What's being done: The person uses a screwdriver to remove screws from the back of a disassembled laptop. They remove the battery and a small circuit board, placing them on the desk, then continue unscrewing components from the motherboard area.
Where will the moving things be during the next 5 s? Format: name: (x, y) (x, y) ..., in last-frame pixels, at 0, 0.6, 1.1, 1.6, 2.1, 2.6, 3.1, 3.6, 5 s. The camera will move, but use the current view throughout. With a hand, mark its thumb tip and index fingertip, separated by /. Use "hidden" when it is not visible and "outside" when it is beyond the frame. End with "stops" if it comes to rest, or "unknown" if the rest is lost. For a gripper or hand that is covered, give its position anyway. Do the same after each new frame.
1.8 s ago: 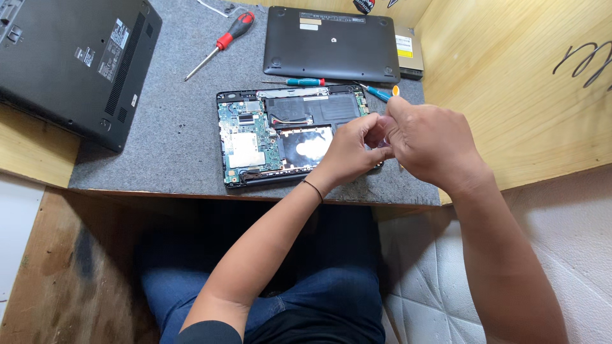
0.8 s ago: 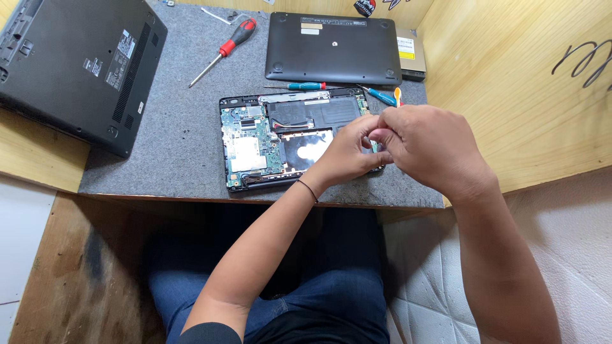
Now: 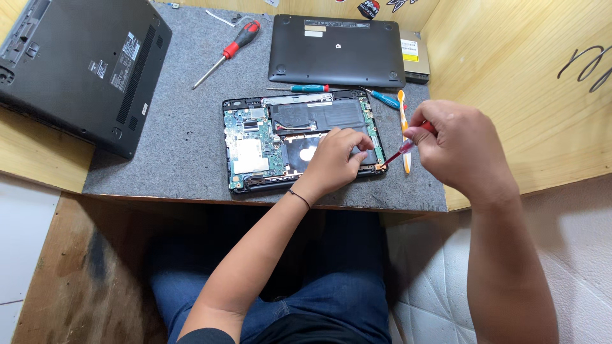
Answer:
red screwdriver with translucent handle: (408, 145) (401, 146) (396, 146) (391, 137) (378, 137) (405, 144) (404, 148) (406, 146) (393, 149)
left hand: (363, 155)/(370, 152) (364, 159)/(369, 158) (394, 154)/(402, 153) (390, 151)/(396, 142) (389, 148)/(382, 142) (361, 159)/(369, 155) (364, 160)/(370, 160) (365, 161)/(369, 160) (402, 159)/(391, 146)
right hand: (411, 132)/(417, 137) (404, 133)/(410, 136) (398, 129)/(412, 128) (391, 148)/(389, 135) (372, 153)/(375, 133) (426, 134)/(416, 140) (425, 142)/(412, 140) (425, 138)/(413, 137) (399, 133)/(398, 129)

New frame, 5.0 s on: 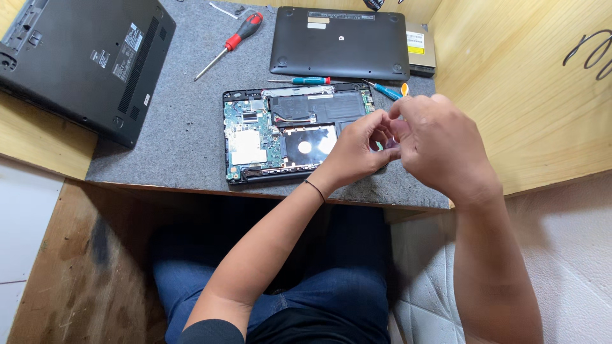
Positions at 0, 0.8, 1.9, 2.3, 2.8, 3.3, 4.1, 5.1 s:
red screwdriver with translucent handle: (393, 141) (397, 135) (411, 74) (411, 64) (402, 77) (400, 81) (398, 80) (419, 75)
left hand: (402, 152)/(391, 138) (393, 152)/(386, 143) (201, 126)/(197, 132) (180, 104)/(183, 110) (309, 132)/(307, 97) (309, 127)/(305, 98) (311, 124)/(310, 87) (309, 127)/(313, 93)
right hand: (399, 124)/(398, 121) (394, 138)/(387, 134) (436, 66)/(441, 70) (431, 61)/(438, 62) (423, 71)/(428, 75) (417, 73)/(422, 72) (418, 72)/(421, 71) (444, 61)/(461, 54)

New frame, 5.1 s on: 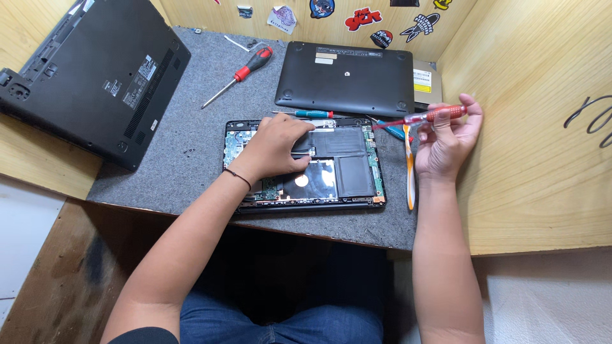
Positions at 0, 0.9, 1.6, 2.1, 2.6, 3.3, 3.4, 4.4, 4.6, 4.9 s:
red screwdriver with translucent handle: (421, 117) (407, 125) (379, 131) (375, 126) (376, 115) (369, 126) (370, 127) (374, 133) (376, 130) (377, 115)
left hand: (307, 162)/(313, 128) (336, 201)/(337, 189) (324, 209)/(316, 205) (394, 135)/(382, 130) (386, 138)/(376, 121) (386, 136)/(380, 127) (382, 135)/(385, 133) (378, 135)/(386, 130) (379, 136)/(387, 130) (379, 129)/(374, 110)
right hand: (446, 105)/(464, 99) (424, 117)/(434, 94) (380, 107)/(392, 117) (381, 130)/(379, 116) (377, 122)/(374, 105) (367, 111)/(375, 117) (371, 120)/(368, 115) (378, 116)/(373, 115) (388, 123)/(366, 120) (372, 110)/(376, 107)

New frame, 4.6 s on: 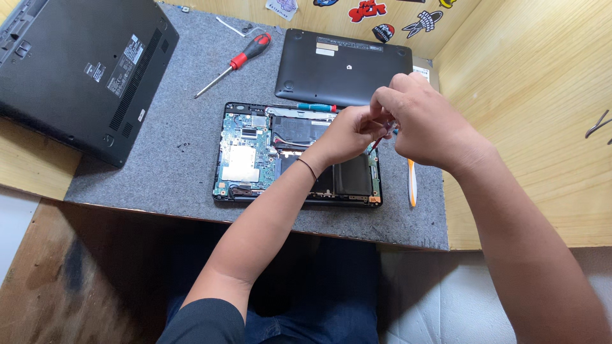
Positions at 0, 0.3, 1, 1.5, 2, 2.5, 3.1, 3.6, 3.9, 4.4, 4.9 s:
red screwdriver with translucent handle: (387, 127) (391, 113) (427, 122) (415, 113) (406, 114) (400, 115) stops
black L-shaped laptop battery: (311, 132) (311, 132) (311, 132) (311, 132) (311, 132) (311, 132) (311, 132) (311, 132) (311, 132) (352, 148) (357, 145)
left hand: (387, 133)/(396, 128) (392, 126)/(386, 106) (367, 149)/(366, 155) (371, 153)/(372, 147) (355, 132)/(353, 137) (166, 147)/(171, 146) (238, 155)/(240, 148) (312, 152)/(312, 119) stops
right hand: (404, 122)/(381, 117) (388, 107)/(392, 105) (441, 112)/(443, 108) (437, 109)/(439, 110) (427, 107)/(432, 110) (422, 106)/(426, 109) stops

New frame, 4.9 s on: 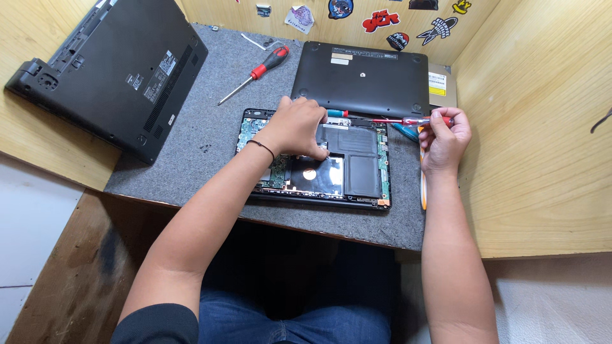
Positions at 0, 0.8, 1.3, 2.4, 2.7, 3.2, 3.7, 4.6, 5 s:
red screwdriver with translucent handle: (411, 121) (416, 121) (416, 120) (423, 129) (429, 129) (420, 123) (411, 119) (413, 115) (396, 137)
black L-shaped laptop battery: (345, 140) (347, 137) (338, 132) (358, 67) (367, 68) (367, 69) (353, 68) stops
left hand: (326, 157)/(322, 125) (322, 155)/(324, 123) (311, 152)/(313, 118) (340, 87)/(321, 70) (349, 90)/(335, 67) (346, 90)/(338, 59) (315, 83)/(309, 60) (334, 224)/(338, 204) (293, 183)/(302, 184)
right hand: (435, 112)/(437, 112) (439, 112)/(444, 108) (440, 111)/(444, 109) (454, 113)/(453, 114) (459, 112)/(457, 111) (444, 112)/(448, 116) (434, 113)/(453, 107) (429, 111)/(448, 102) (415, 120)/(430, 103)

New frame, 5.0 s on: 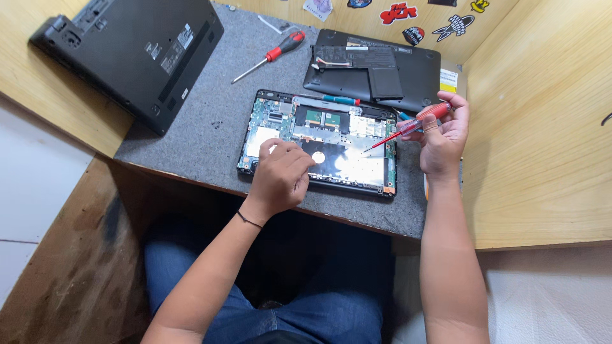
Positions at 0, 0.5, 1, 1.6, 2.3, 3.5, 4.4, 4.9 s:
red screwdriver with translucent handle: (409, 127) (444, 117) (444, 125) (413, 140) (406, 141) (391, 165) stops
left hand: (306, 166)/(314, 167) (311, 186)/(315, 185) (313, 185)/(313, 183) (309, 187)/(300, 185) (300, 184)/(292, 181) (303, 186)/(288, 182) (399, 173)/(392, 159) (392, 170)/(414, 165)
right hand: (429, 110)/(445, 95) (457, 110)/(491, 100) (457, 109)/(492, 90) (422, 129)/(438, 99) (414, 130)/(431, 100) (404, 155)/(402, 161) (388, 156)/(386, 158) (415, 167)/(405, 164)

